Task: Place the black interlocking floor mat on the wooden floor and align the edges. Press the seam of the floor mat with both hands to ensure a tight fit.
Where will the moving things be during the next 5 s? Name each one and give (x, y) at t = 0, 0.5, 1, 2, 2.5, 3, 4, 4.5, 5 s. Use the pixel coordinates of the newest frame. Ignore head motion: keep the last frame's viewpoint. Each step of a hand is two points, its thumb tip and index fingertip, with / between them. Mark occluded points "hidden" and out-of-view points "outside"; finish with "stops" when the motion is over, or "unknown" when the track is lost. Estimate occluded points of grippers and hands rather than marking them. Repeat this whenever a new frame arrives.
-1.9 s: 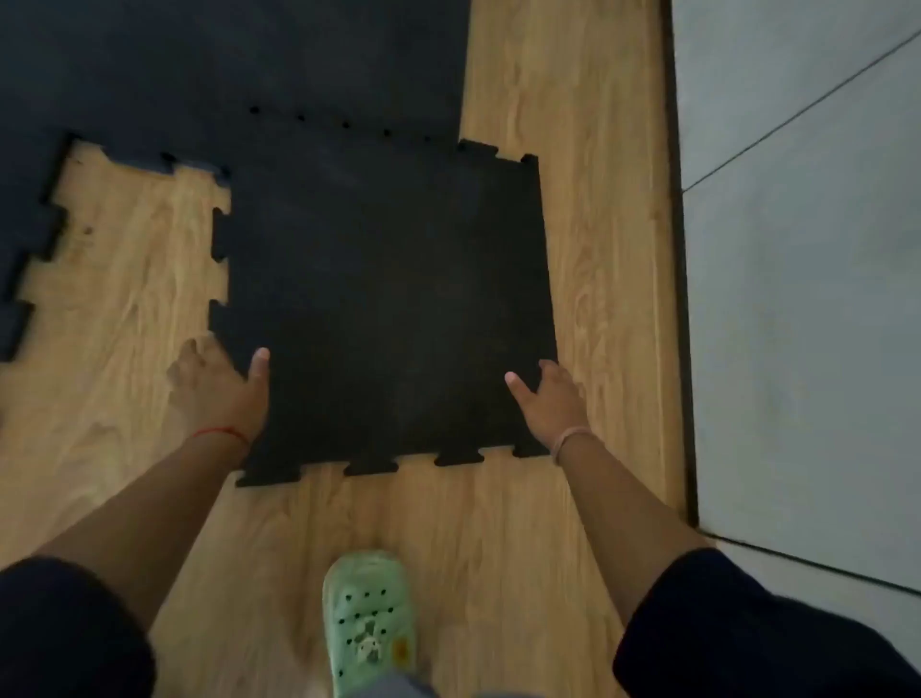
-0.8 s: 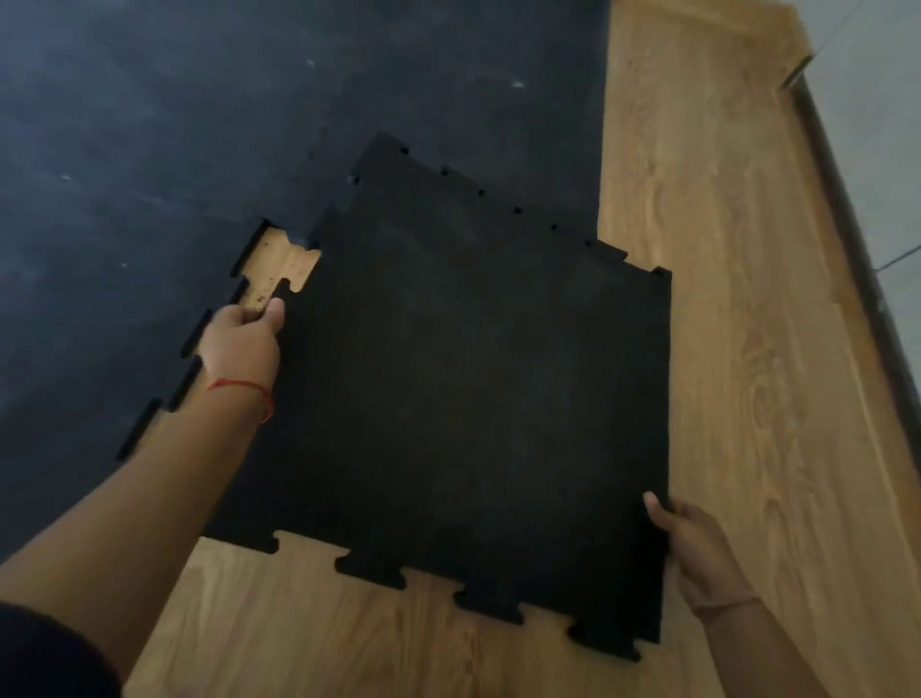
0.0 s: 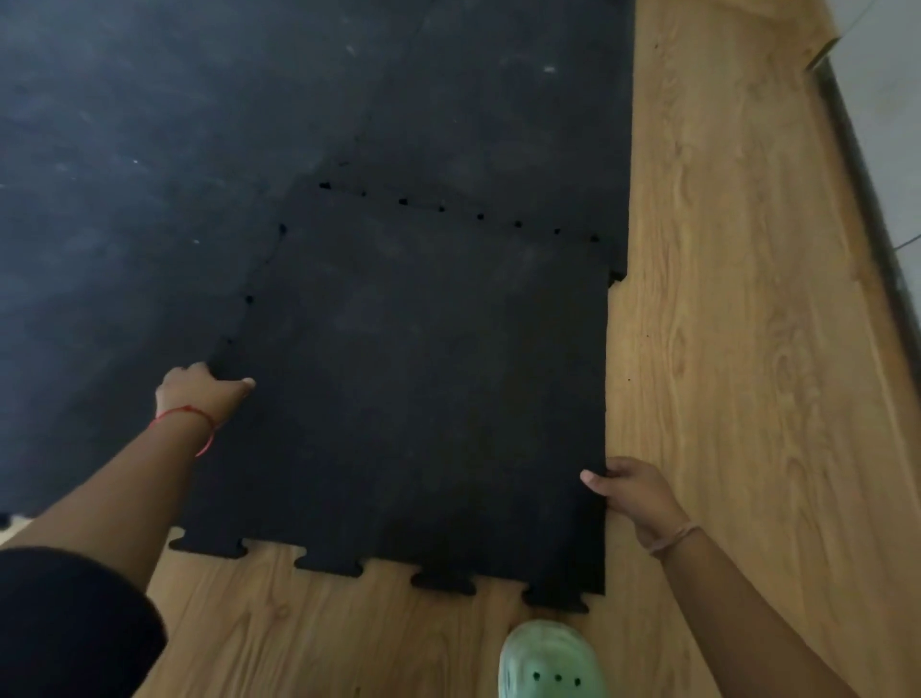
black interlocking floor mat tile: (417, 374) (410, 381) (391, 397) (397, 401) (403, 402) (404, 385) (370, 398) (337, 391) (337, 391)
left hand: (252, 382)/(205, 380) (223, 380)/(200, 388) (230, 369)/(198, 376) (220, 518)/(202, 560) (213, 536)/(162, 554) (289, 350)/(229, 338) (223, 470)/(140, 481) (220, 483)/(157, 488) (216, 482)/(140, 489)
right hand: (577, 470)/(578, 466) (562, 498)/(577, 481) (574, 376)/(583, 384) (406, 265)/(446, 230) (421, 266)/(454, 228) (542, 356)/(627, 362) (254, 439)/(248, 363) (210, 454)/(214, 396) (200, 459)/(204, 390)

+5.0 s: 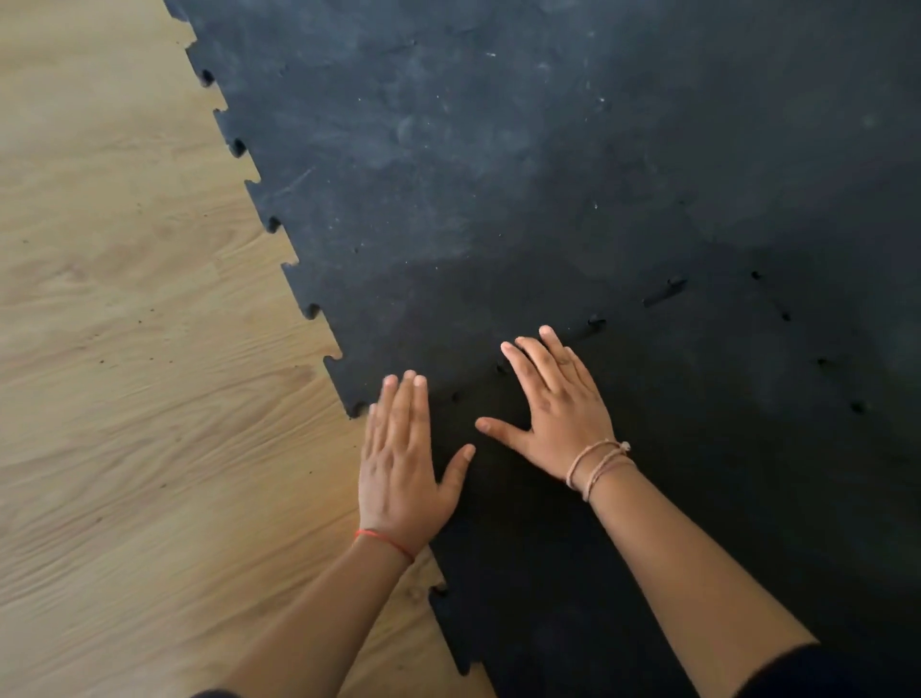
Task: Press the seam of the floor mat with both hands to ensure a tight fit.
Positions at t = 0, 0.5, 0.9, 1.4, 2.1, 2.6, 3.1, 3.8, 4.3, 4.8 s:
left hand: (467, 438)/(412, 382) (465, 462)/(414, 398) (471, 475)/(438, 415) (511, 465)/(497, 402) (576, 388)/(561, 335) (580, 383)/(560, 335) (592, 376)/(591, 327) (635, 354)/(624, 312) (651, 350)/(625, 312) (703, 334)/(670, 303)
right hand: (477, 409)/(510, 343) (474, 424)/(505, 346) (479, 456)/(496, 368) (529, 458)/(564, 352) (573, 430)/(606, 319) (582, 401)/(620, 322) (601, 386)/(644, 301) (639, 360)/(680, 283) (671, 357)/(745, 308) (693, 380)/(759, 311)

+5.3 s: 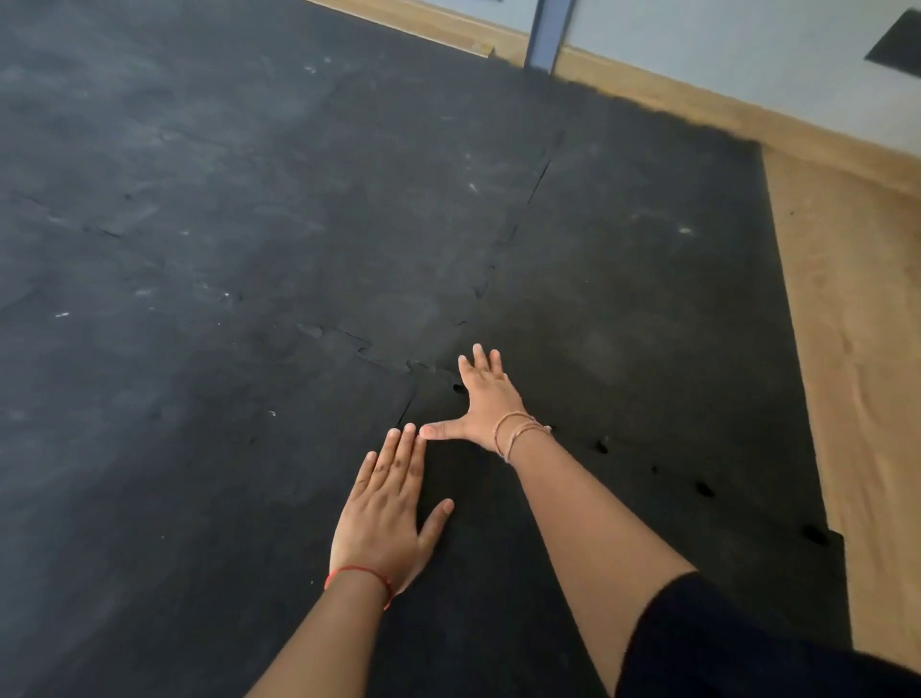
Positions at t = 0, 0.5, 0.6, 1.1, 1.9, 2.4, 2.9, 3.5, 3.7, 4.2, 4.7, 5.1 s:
left hand: (445, 488)/(411, 445) (449, 497)/(418, 420) (449, 503)/(410, 427) (444, 499)/(401, 426) (445, 484)/(406, 425) (446, 491)/(403, 424) (440, 490)/(401, 446) (444, 478)/(403, 448) (451, 481)/(423, 433) (460, 477)/(439, 409) (464, 473)/(445, 390) (553, 475)/(531, 417)
right hand: (417, 434)/(459, 353) (463, 404)/(444, 356) (473, 404)/(446, 352) (403, 431)/(457, 356) (406, 409)/(445, 360) (426, 396)/(441, 355) (426, 462)/(437, 378) (437, 470)/(463, 394) (446, 473)/(468, 407) (461, 485)/(493, 407) (475, 495)/(510, 406) (547, 536)/(596, 445)

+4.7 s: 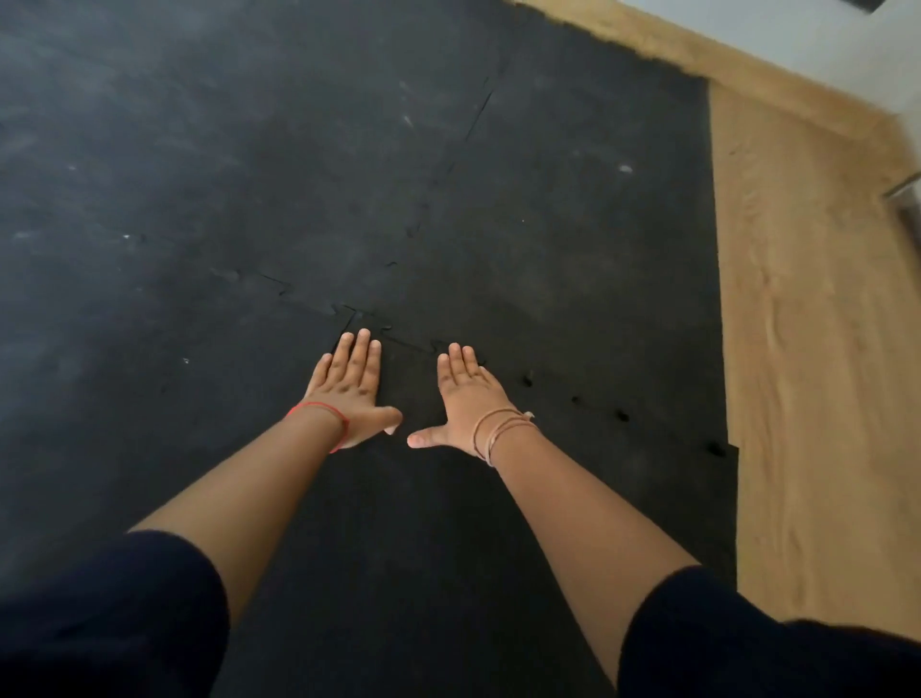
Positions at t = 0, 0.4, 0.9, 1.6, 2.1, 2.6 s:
left hand: (395, 415)/(375, 334) (481, 412)/(460, 358) (513, 432)/(480, 372) (590, 466)/(559, 396) (598, 470)/(566, 394) (676, 557)/(645, 426)
right hand: (405, 434)/(442, 348) (474, 469)/(525, 382) (518, 474)/(559, 390) (592, 502)/(637, 419) (616, 501)/(657, 424) (643, 523)/(712, 446)

